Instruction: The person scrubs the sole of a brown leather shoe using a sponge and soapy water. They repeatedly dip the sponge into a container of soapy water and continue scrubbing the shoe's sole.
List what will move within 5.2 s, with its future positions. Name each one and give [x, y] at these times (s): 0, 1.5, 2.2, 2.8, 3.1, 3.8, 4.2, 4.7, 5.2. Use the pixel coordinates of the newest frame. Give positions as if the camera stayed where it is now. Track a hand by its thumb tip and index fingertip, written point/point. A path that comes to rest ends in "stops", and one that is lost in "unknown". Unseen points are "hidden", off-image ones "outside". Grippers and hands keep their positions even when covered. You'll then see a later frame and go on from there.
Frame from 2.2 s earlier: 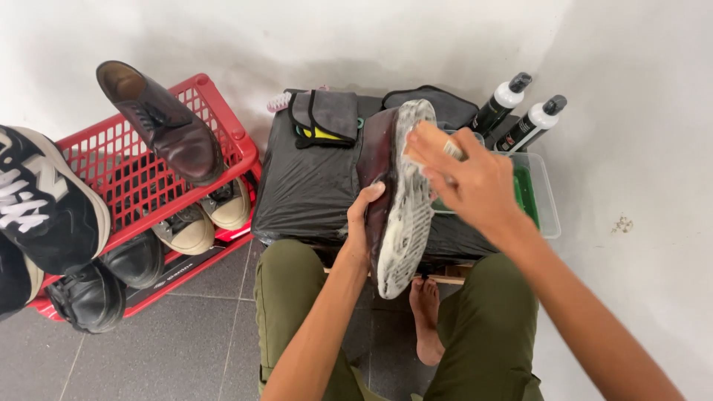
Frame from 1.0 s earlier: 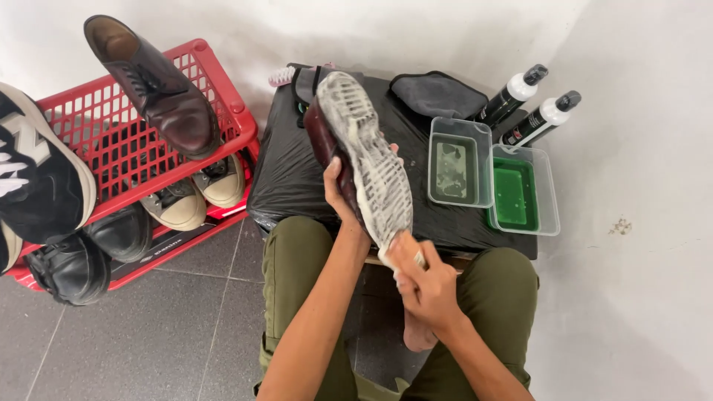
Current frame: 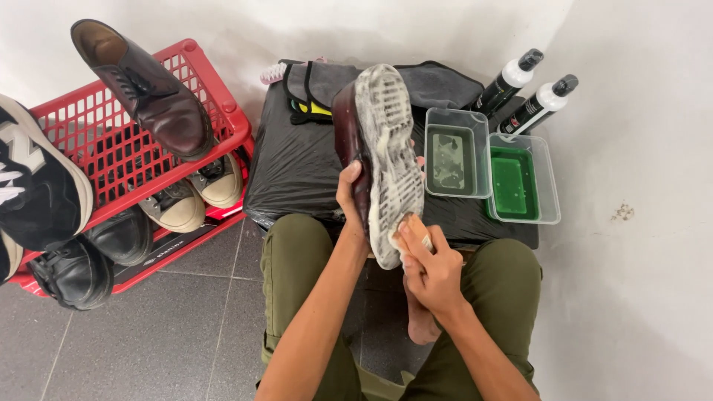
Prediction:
brown leather shoe with soapy sole: [380, 164] [418, 177] [431, 184] [405, 170] [406, 168] [420, 176] stops
wooden scrub brush: [412, 236] [446, 202] [447, 211] [453, 154] [447, 139] [464, 149] [478, 146] [489, 135] [498, 143]
left hand: [363, 164]/[406, 138] [415, 188]/[424, 168] [416, 195]/[421, 168] [400, 174]/[410, 153] [406, 171]/[420, 154] [408, 175]/[414, 160] [410, 184]/[411, 160] [408, 187]/[406, 160] [416, 195]/[408, 144]
right hand: [410, 258]/[403, 227] [445, 221]/[450, 182] [446, 226]/[456, 193] [460, 161]/[469, 126] [452, 149]/[459, 112] [468, 161]/[482, 126] [482, 155]/[496, 118] [495, 139]/[509, 102] [506, 153]/[514, 116]

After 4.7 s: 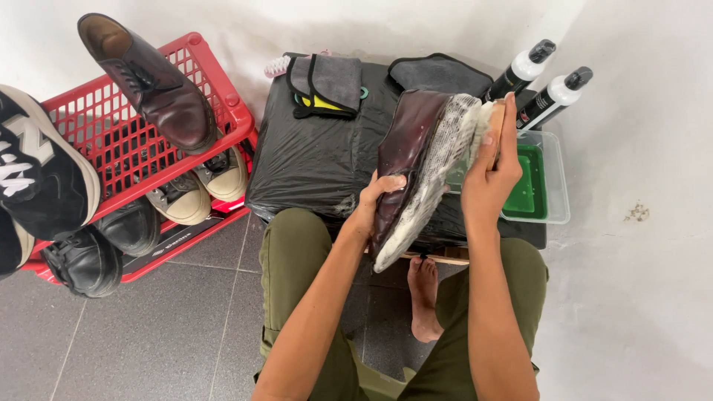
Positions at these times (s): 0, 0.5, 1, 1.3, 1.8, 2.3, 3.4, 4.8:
brown leather shoe with soapy sole: [421, 173] [421, 174] [410, 169] [415, 171] [416, 173] [390, 163] [368, 155] [381, 156]
wooden scrub brush: [490, 131] [501, 140] [455, 151] [458, 157] [469, 147] [412, 175] [404, 218] [434, 174]
left hand: [407, 185]/[407, 156] [414, 194]/[407, 140] [411, 184]/[426, 160] [409, 171]/[412, 156] [402, 183]/[392, 160] [394, 156]/[386, 145] [370, 138]/[337, 144] [366, 144]/[390, 121]
right hand: [497, 135]/[512, 96] [510, 150]/[519, 111] [463, 159]/[476, 122] [463, 166]/[477, 133] [482, 159]/[496, 113] [422, 198]/[422, 150] [396, 237]/[403, 215] [431, 192]/[423, 167]

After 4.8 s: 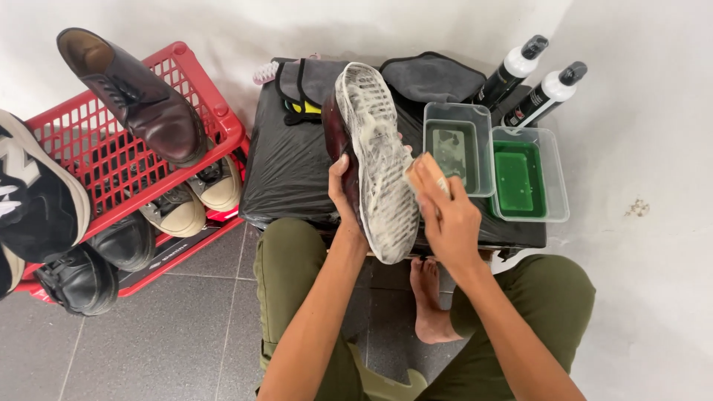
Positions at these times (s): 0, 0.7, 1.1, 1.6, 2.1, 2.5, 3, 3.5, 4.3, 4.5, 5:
brown leather shoe with soapy sole: [371, 162] [395, 172] [412, 181] [419, 190] [414, 183] [414, 181] [396, 175] [359, 152] [337, 150] [333, 149] [353, 151]
wooden scrub brush: [427, 178] [441, 156] [478, 119] [486, 145] [475, 132] [440, 168] [436, 162] [410, 171] [402, 196] [375, 241] [406, 182]
left hand: [355, 151]/[379, 125] [387, 168]/[415, 149] [407, 181]/[424, 169] [415, 191]/[403, 167] [407, 179]/[396, 162] [410, 178]/[404, 158] [391, 162]/[404, 144] [345, 151]/[357, 130] [305, 145]/[327, 126] [302, 151]/[322, 125] [331, 154]/[348, 126]
right hand: [424, 197]/[415, 172] [439, 179]/[430, 149] [479, 147]/[477, 107] [479, 166]/[484, 135] [475, 153]/[477, 118] [433, 194]/[423, 162] [432, 184]/[428, 159] [414, 189]/[410, 157] [404, 215]/[394, 193] [371, 265]/[368, 257] [404, 202]/[393, 186]

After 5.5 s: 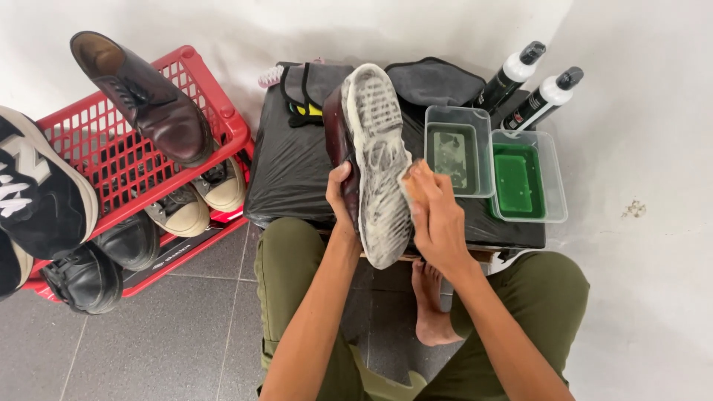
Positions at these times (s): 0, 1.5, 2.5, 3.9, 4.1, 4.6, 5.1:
brown leather shoe with soapy sole: [371, 164] [383, 166] [425, 188] [391, 163] [374, 160] [361, 157] [366, 161]
wooden scrub brush: [413, 184] [409, 178] [486, 144] [430, 185] [403, 190] [403, 177] [411, 187]
left hand: [352, 160]/[370, 136] [376, 159]/[398, 151] [424, 195]/[398, 168] [394, 158]/[387, 144] [384, 147]/[393, 146] [353, 145]/[362, 133] [351, 156]/[362, 133]
right hand: [420, 202]/[413, 169] [403, 203]/[403, 169] [479, 156]/[511, 108] [429, 195]/[434, 156] [401, 209]/[396, 176] [407, 187]/[398, 152] [410, 196]/[407, 164]

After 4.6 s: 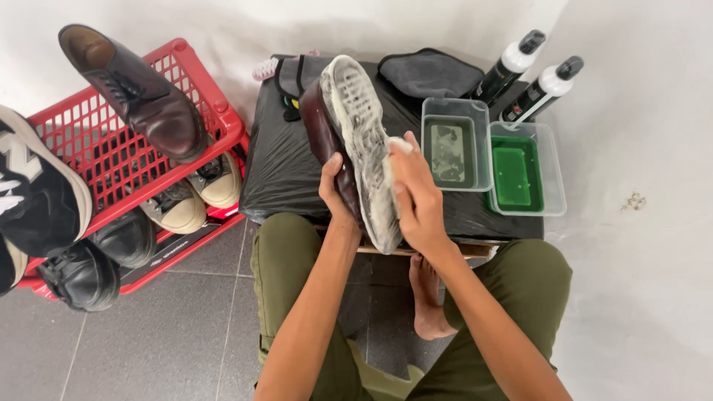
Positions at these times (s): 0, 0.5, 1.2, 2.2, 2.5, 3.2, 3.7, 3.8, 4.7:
brown leather shoe with soapy sole: [353, 150] [358, 155] [348, 153] [364, 155] [379, 162] [391, 171] [405, 175] [411, 177] [411, 178]
wooden scrub brush: [394, 170] [402, 180] [391, 188] [404, 168] [408, 170] [412, 159] [453, 133] [468, 130] [464, 136]
left hand: [345, 138]/[354, 126] [342, 149]/[355, 126] [328, 147]/[342, 126] [357, 146]/[363, 128] [379, 143]/[398, 148] [390, 148]/[411, 163] [404, 173]/[393, 165] [414, 174]/[392, 154] [419, 175]/[399, 159]
right hand: [398, 180]/[389, 145] [402, 190]/[398, 157] [390, 197]/[379, 168] [405, 180]/[404, 146] [412, 178]/[406, 143] [411, 173]/[416, 143] [452, 134]/[471, 94] [470, 131]/[487, 95] [460, 143]/[483, 103]

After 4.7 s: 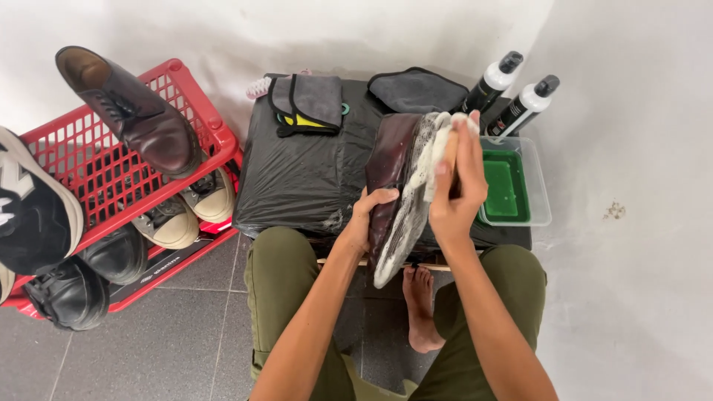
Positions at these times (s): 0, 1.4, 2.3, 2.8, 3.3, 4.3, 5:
brown leather shoe with soapy sole: [401, 190] [372, 182] [348, 168] [337, 165] [332, 164] [341, 164] [368, 169]
wooden scrub brush: [448, 150] [389, 187] [377, 189] [382, 181] [377, 187] [367, 192] [402, 176]
left hand: [408, 187]/[389, 172] [384, 170]/[377, 162] [351, 142]/[359, 149] [331, 147]/[337, 141] [324, 151]/[326, 141] [327, 160]/[343, 139] [371, 174]/[381, 169]
right hand: [444, 157]/[465, 119] [387, 204]/[389, 166] [380, 200]/[380, 164] [381, 184]/[379, 151] [375, 198]/[371, 162] [365, 201]/[359, 169] [400, 179]/[404, 144]

